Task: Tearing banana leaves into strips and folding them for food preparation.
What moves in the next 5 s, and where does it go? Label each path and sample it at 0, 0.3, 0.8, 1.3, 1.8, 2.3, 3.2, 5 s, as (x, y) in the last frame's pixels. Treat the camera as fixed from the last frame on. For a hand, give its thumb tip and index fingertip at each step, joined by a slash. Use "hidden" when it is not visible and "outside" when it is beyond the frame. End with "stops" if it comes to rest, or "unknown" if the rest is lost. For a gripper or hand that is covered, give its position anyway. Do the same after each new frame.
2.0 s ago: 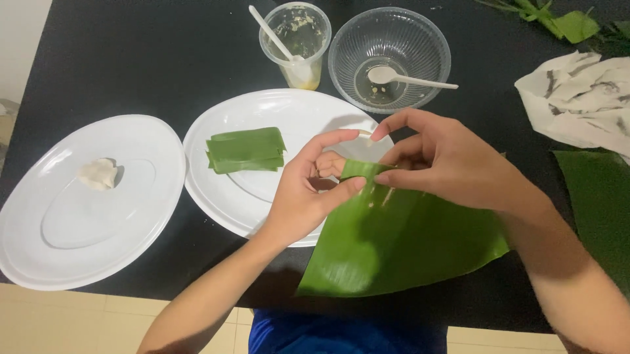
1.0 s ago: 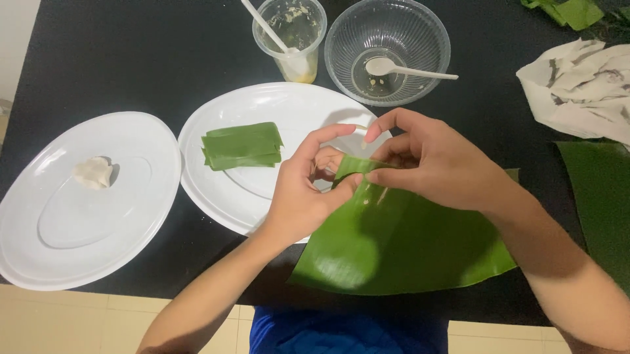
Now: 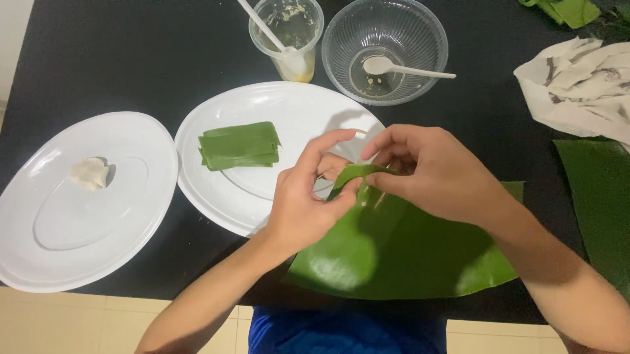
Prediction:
large banana leaf sheet: (406, 241) (402, 238) (396, 240) (399, 239) (400, 238) (408, 216) (444, 190) hidden
narrow banana leaf strip: hidden hidden hidden hidden hidden (351, 176) (380, 169) (346, 165)
left hand: (356, 185)/(352, 137) (357, 180)/(354, 140) (359, 177)/(347, 146) (360, 185)/(345, 160) (366, 208)/(358, 169) (364, 190)/(354, 135) (373, 207)/(372, 153) (345, 206)/(351, 165)
right hand: (369, 177)/(367, 165) (369, 180)/(367, 179) (368, 174)/(360, 174) (373, 171)/(357, 171) (372, 165)/(362, 166) (384, 147)/(380, 149) (433, 107)/(428, 110) unknown

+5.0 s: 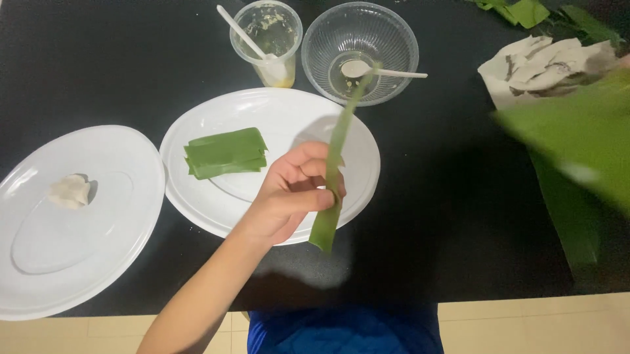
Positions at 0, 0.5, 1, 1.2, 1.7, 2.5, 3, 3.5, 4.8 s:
narrow banana leaf strip: (336, 160) (338, 158) (337, 181) (345, 189) (373, 179) (381, 171) (364, 199) (358, 205) (357, 210)
left hand: (337, 199)/(339, 160) (356, 187)/(334, 131) (326, 151)/(313, 126) (321, 151)/(320, 144) (375, 187)/(391, 174) (387, 209)/(390, 165) (379, 186)/(376, 158) (366, 177)/(374, 174) (358, 169)/(371, 171)

